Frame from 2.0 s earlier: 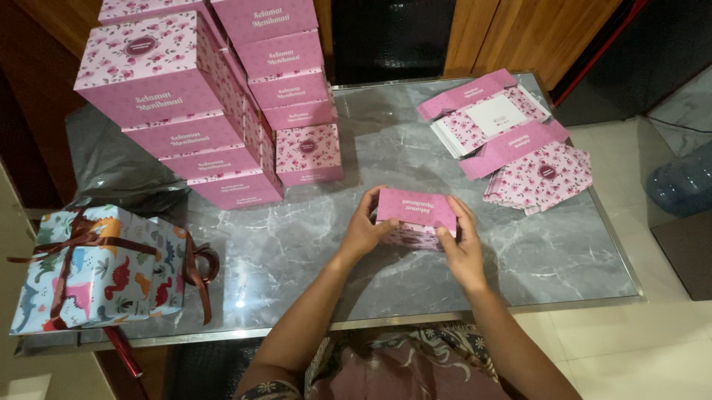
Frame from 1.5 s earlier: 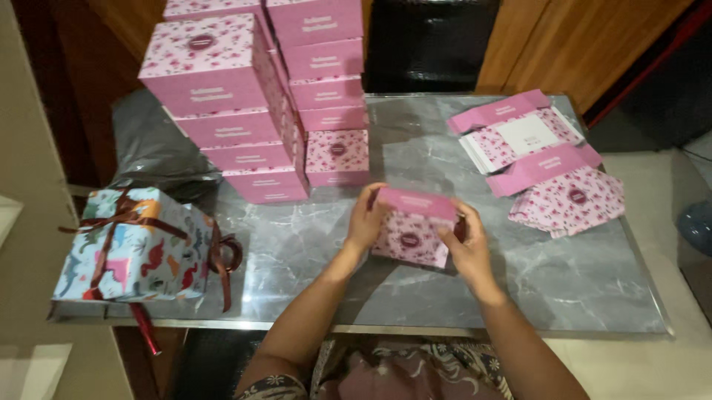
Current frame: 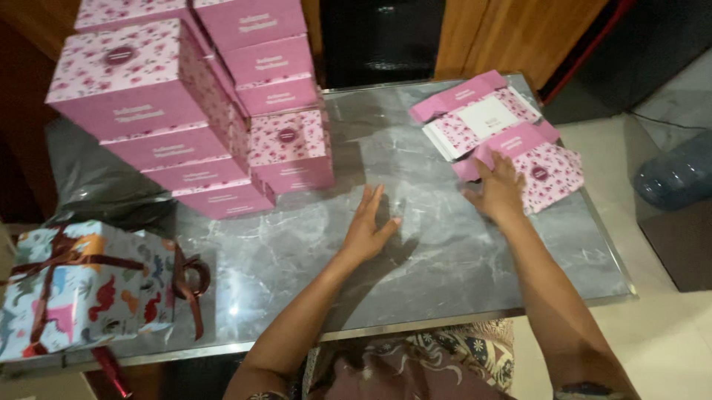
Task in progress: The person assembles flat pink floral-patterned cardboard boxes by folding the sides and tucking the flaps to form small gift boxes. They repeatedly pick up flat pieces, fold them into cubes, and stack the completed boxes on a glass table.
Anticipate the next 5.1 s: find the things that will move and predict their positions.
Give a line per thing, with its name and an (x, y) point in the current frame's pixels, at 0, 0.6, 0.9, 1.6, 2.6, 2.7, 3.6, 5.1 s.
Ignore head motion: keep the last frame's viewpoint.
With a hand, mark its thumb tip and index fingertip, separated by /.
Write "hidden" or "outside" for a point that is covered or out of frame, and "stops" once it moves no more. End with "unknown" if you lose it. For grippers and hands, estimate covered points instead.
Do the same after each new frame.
pink floral cardboard box: (500, 140) (511, 149) (512, 149) (487, 194) (411, 207) (414, 206) (420, 231) (417, 243)
left hand: (397, 222)/(378, 185) (414, 229)/(405, 194) (416, 230)/(409, 196) (401, 215)/(360, 175) (417, 244)/(398, 210) (427, 254)/(408, 215) (348, 220)/(334, 203) (362, 178)/(355, 172)
right hand: (463, 194)/(474, 159) (516, 204)/(511, 191) (508, 203)/(519, 202) (561, 190)/(541, 181) (445, 251)/(444, 234) (475, 235)/(477, 218) (501, 223)/(503, 212) (430, 214)/(435, 182)

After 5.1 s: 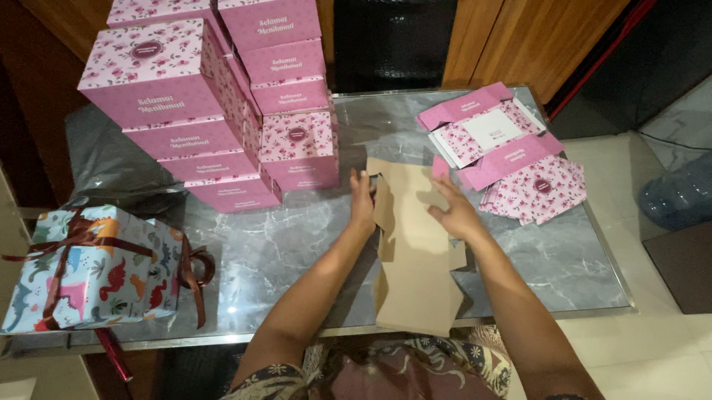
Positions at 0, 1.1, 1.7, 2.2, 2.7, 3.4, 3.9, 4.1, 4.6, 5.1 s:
pink floral cardboard box: (416, 239) (425, 243) (425, 235) (429, 222) (444, 217) (431, 199) (439, 184) (427, 166) (422, 200) (421, 202)
left hand: (363, 174)/(357, 169) (344, 204)/(355, 184) (337, 245)/(345, 227) (382, 276)/(399, 255) (412, 284)/(439, 290) (409, 220)/(415, 194) (431, 203)/(444, 202) (439, 221)/(452, 213) (437, 241)/(451, 218) (388, 260)/(413, 243)
right hand: (429, 210)/(435, 179) (485, 226)/(491, 174) (492, 250)/(511, 214) (513, 186)/(506, 172) (496, 221)/(506, 204) (424, 264)/(431, 231) (446, 249)/(451, 229) (451, 247)/(452, 232) (477, 228)/(482, 213) (445, 254)/(446, 233)

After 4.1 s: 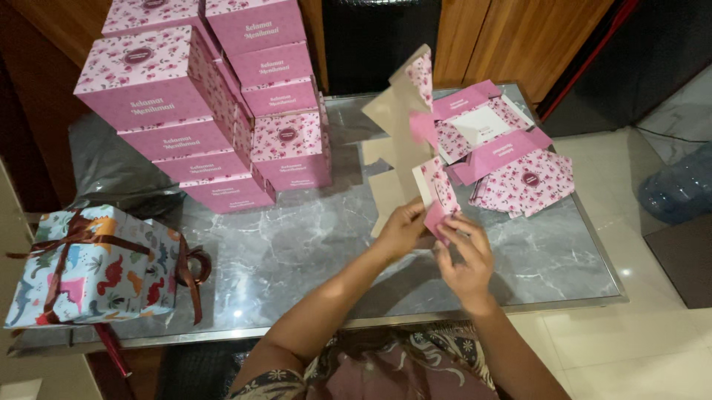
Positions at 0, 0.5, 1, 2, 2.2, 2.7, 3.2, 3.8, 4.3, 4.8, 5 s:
pink floral cardboard box: (416, 161) (412, 195) (412, 198) (407, 198) (406, 198) (418, 187) (421, 182) (430, 195) (433, 206) (427, 208) (424, 210)
left hand: (431, 216)/(443, 208) (428, 235)/(441, 212) (382, 257)/(406, 239) (414, 221)/(429, 202) (416, 222)/(434, 195) (418, 204)/(423, 196) (407, 170)/(410, 164) (421, 180)/(426, 176) (423, 195)/(434, 189) (426, 216)/(436, 225) (421, 214)/(433, 223)
right hand: (441, 240)/(441, 225) (467, 222)/(472, 207) (437, 249)/(438, 228) (444, 235)/(452, 232) (440, 236)/(448, 230) (446, 226)/(450, 215) (411, 244)/(412, 221) (418, 241)/(436, 213) (442, 237)/(439, 227) (433, 233)/(442, 214) (432, 232)/(441, 213)

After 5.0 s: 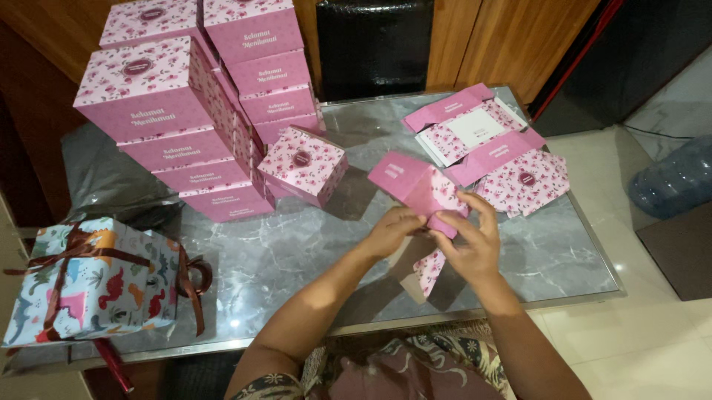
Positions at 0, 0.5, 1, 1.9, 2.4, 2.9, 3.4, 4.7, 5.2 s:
pink floral cardboard box: (423, 211) (421, 213) (429, 213) (421, 195) (430, 189) (418, 206) (414, 238) (406, 234) (404, 233)
left hand: (420, 215)/(432, 224) (414, 202)/(430, 207) (371, 223)/(391, 216) (409, 238)/(422, 215) (402, 232)/(413, 211) (401, 242)/(404, 233) (366, 246)/(384, 233) (378, 238)/(375, 220) (371, 235)/(366, 215)
right hand: (432, 232)/(440, 214) (434, 229)/(444, 213) (467, 199)/(463, 193) (430, 229)/(429, 209) (433, 221)/(439, 217) (429, 239)/(429, 238) (450, 257)/(457, 195) (427, 236)/(438, 213) (426, 235)/(437, 212)

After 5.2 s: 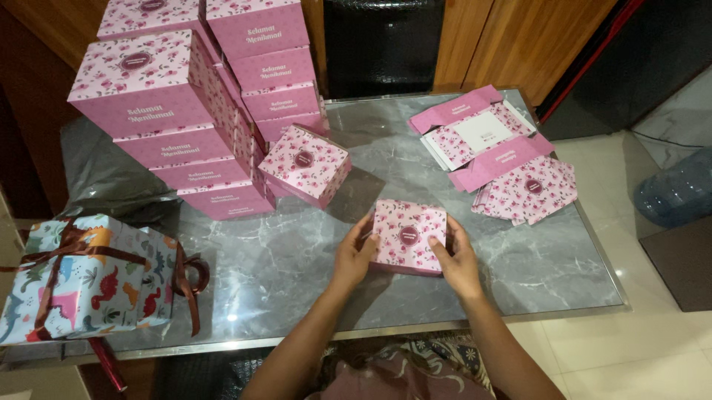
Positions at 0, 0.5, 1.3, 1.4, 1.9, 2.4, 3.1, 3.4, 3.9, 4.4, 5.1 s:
pink floral cardboard box: (408, 237) (432, 239) (433, 238) (429, 234) (408, 228) (410, 221) (409, 222) (408, 223) (409, 234) (403, 185) (313, 129)
left hand: (375, 237)/(370, 216) (412, 271)/(416, 249) (404, 264)/(365, 205) (401, 267)/(365, 200) (395, 261)/(374, 195) (390, 241)/(373, 187) (380, 222)/(374, 190) (383, 223)/(376, 190) (383, 223)/(380, 200) (322, 206)/(319, 177) (343, 191)/(299, 159)
right hand: (431, 239)/(443, 216) (474, 243)/(472, 218) (463, 247)/(478, 229) (458, 250)/(476, 228) (437, 256)/(445, 256) (447, 235)/(456, 201) (444, 232)/(445, 205) (442, 236)/(444, 208) (447, 229)/(445, 217) (437, 192)/(438, 175) (344, 123)/(349, 117)

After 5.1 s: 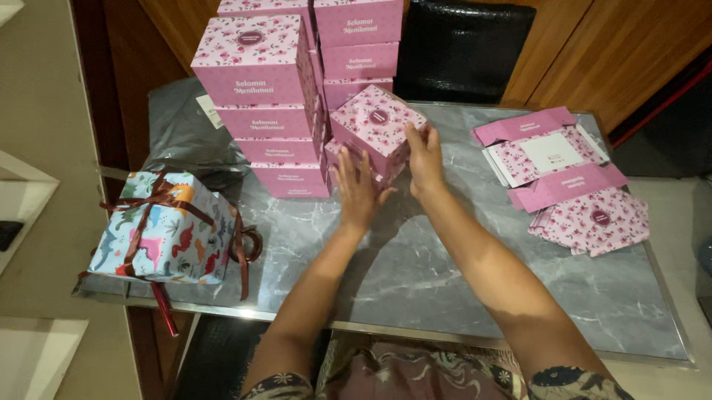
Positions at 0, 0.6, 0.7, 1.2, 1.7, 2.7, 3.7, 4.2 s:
pink floral cardboard box: (358, 161) (355, 154) (353, 150) (357, 145) stops
pink floral cardboard box: (378, 128) (358, 122) (356, 116) stops
flat pink floral cardboard box blank: (562, 174) (562, 174) (562, 174) (562, 174) (562, 174) (572, 170) (580, 131) (464, 206)
left hand: (395, 191)/(362, 154) (395, 183)/(387, 160) (394, 188)/(396, 167) (393, 191)/(393, 183) (437, 212)/(440, 206) (485, 244)/(489, 237) (463, 221)/(465, 209) (413, 232)/(407, 214)
right hand: (410, 126)/(414, 120) (403, 116)/(403, 103) (411, 119)/(411, 109) (435, 172)/(428, 164) (525, 224)/(544, 200) (589, 227)/(591, 228) (631, 228)/(624, 213) (495, 276)/(521, 256)

